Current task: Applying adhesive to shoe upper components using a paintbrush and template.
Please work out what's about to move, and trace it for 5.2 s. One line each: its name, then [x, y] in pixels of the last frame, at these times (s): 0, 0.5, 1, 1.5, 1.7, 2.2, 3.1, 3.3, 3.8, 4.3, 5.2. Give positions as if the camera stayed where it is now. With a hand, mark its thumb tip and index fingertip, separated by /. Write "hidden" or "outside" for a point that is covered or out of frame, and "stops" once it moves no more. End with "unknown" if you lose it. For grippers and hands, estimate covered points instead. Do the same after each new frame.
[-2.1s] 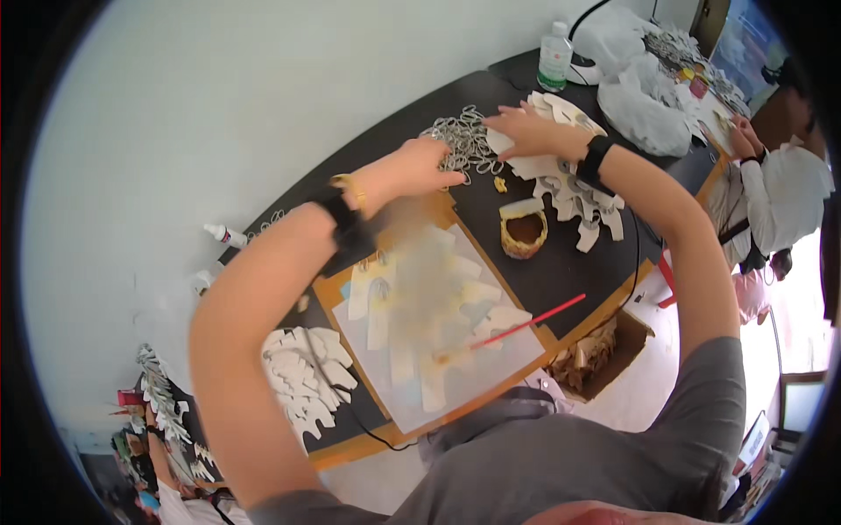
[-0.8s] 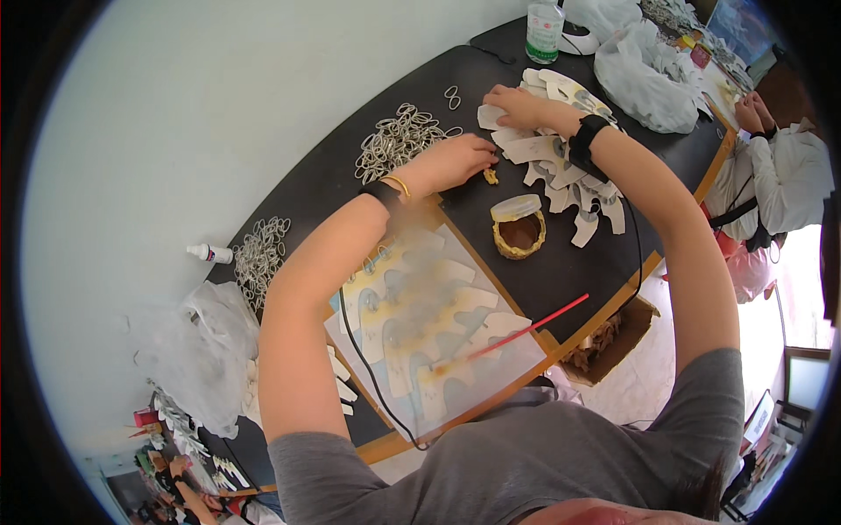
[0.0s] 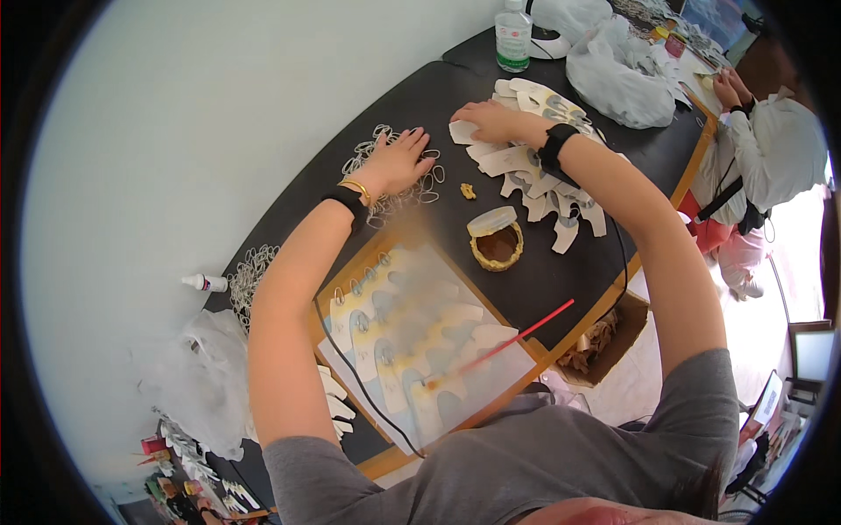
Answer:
red-handled paintbrush: [503, 345] [503, 345] [503, 345] [503, 345] [503, 345] [503, 345] [501, 348] [495, 357] [469, 403] [513, 408] [509, 396]
pile of white shoe pieces with rings attached: [532, 157] [529, 156] [494, 130] [446, 104] [449, 105] [459, 124] [459, 124] [459, 124] [459, 124] [459, 124] hidden
pile of oval metal rings: [389, 171] [377, 174] [380, 172] [379, 168] [380, 173] [370, 215] stops
left hand: [427, 161]/[420, 137] [432, 184]/[442, 158] [429, 191]/[436, 161] [434, 191]/[440, 160] [433, 185]/[437, 158] [380, 361]/[382, 330] [468, 413]/[452, 391] [475, 418]/[456, 392] stops
right hand: [471, 142]/[449, 123] [548, 200]/[539, 131] [513, 174]/[493, 117] [467, 138]/[445, 92] [469, 141]/[450, 97] [542, 185]/[525, 156] [582, 302]/[570, 298] [591, 309]/[585, 303] [493, 364]/[499, 373] [512, 396]/[515, 391] [516, 403]/[520, 393]

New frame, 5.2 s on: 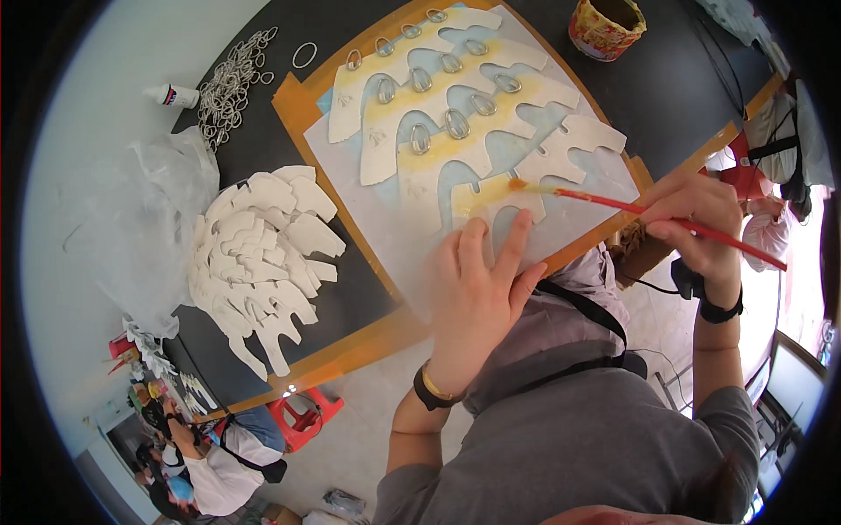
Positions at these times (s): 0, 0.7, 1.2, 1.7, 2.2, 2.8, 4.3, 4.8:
red-handled paintbrush: [644, 211] [657, 187] [638, 170] [623, 191] [628, 183] [641, 196] hidden [748, 62]
left hand: [536, 265]/[529, 216] [515, 263]/[515, 234] [541, 270]/[534, 220] [541, 269]/[533, 220] [540, 267]/[535, 219] [538, 268]/[536, 219] [526, 266]/[521, 224] [529, 263]/[529, 218]
right hand: [640, 235]/[647, 219] [685, 209]/[685, 197] [674, 180]/[670, 176] [652, 178]/[652, 189] [659, 174]/[662, 187] [682, 195]/[676, 199] unknown

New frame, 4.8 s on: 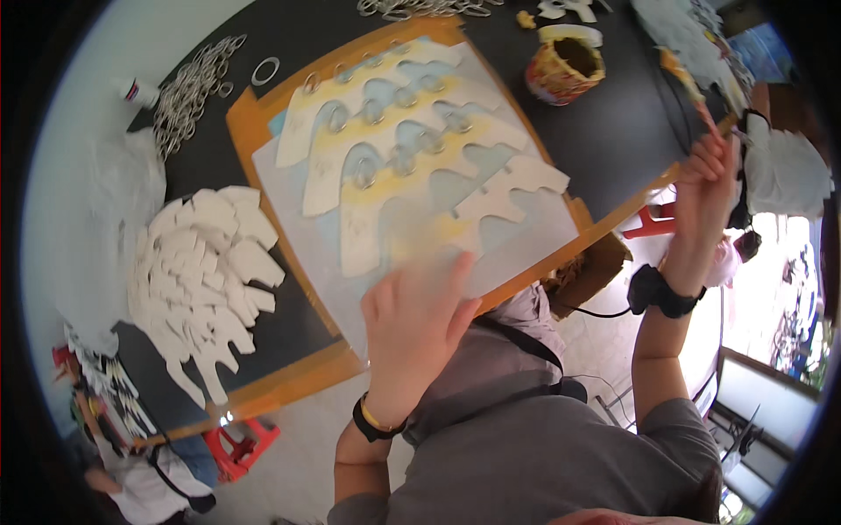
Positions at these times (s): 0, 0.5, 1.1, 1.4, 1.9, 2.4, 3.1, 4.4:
red-handled paintbrush: [703, 112] [581, 211] [602, 215] [596, 238] [603, 239] [603, 247] [568, 278] [675, 180]
left hand: [466, 300]/[468, 257] [469, 302]/[470, 260] [473, 303]/[471, 260] [471, 303]/[470, 260] [469, 302]/[471, 259] [468, 304]/[469, 261] [459, 301]/[459, 266] [486, 289]/[496, 275]
right hand: [733, 143]/[720, 150] [626, 193]/[614, 209] [637, 212]/[630, 220] [620, 239]/[620, 239] [609, 254]/[617, 248] [609, 260]/[620, 251] [572, 286]/[580, 275] [694, 167]/[676, 177]

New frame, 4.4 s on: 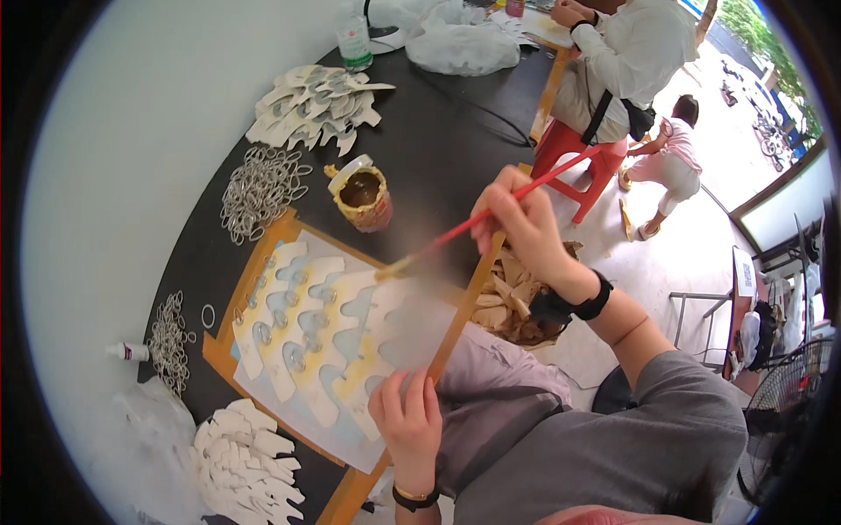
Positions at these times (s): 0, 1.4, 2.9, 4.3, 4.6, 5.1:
red-handled paintbrush: [486, 214] [450, 154] [464, 270] [461, 300] [462, 302] [463, 293]
right hand: [491, 188]/[489, 207] [474, 123]/[468, 142] [490, 254]/[486, 260] [482, 303]/[483, 289] [474, 293]/[476, 292] [474, 290]/[475, 285]

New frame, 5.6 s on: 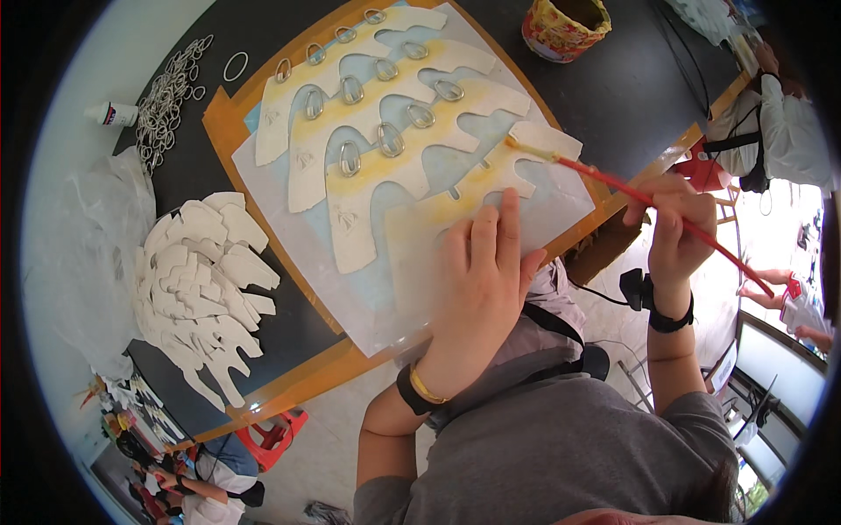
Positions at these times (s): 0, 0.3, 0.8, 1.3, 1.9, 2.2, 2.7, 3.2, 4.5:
red-handled paintbrush: [644, 199] [647, 188] [724, 65] [694, 29] [674, 51] hidden [655, 69] [652, 188] [656, 191]
right hand: [658, 205]/[659, 203] [661, 196]/[661, 192] [740, 62]/[721, 63] [709, 16]/[693, 29] [718, 66]/[702, 69] unknown

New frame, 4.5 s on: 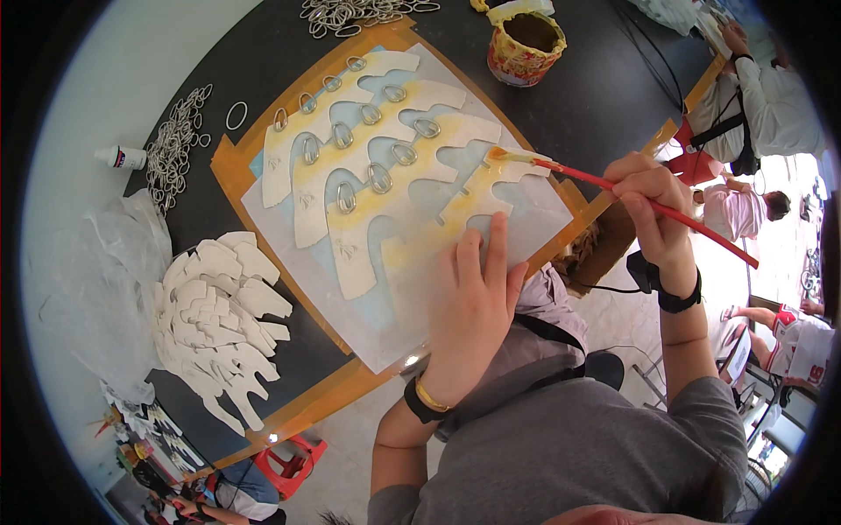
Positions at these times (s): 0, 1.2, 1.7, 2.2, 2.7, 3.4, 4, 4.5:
red-handled paintbrush: [626, 192] [630, 121] [591, 97] [655, 51] [624, 13] [674, 45] [476, 24] [468, 28]
left hand: [518, 265]/[505, 215] [515, 275]/[499, 236] [238, 237]/[237, 219] [244, 122]/[244, 109] [289, 149]/[289, 123] [311, 111]/[312, 89] [265, 181]/[261, 160] [313, 106]/[333, 81]
right hand: [617, 198]/[622, 194] [701, 135]/[677, 126] [644, 100]/[624, 101] [669, 74]/[654, 59] [585, 4]/[578, 17] [726, 46]/[688, 46] [429, 29]/[435, 37] [427, 33]/[439, 40]

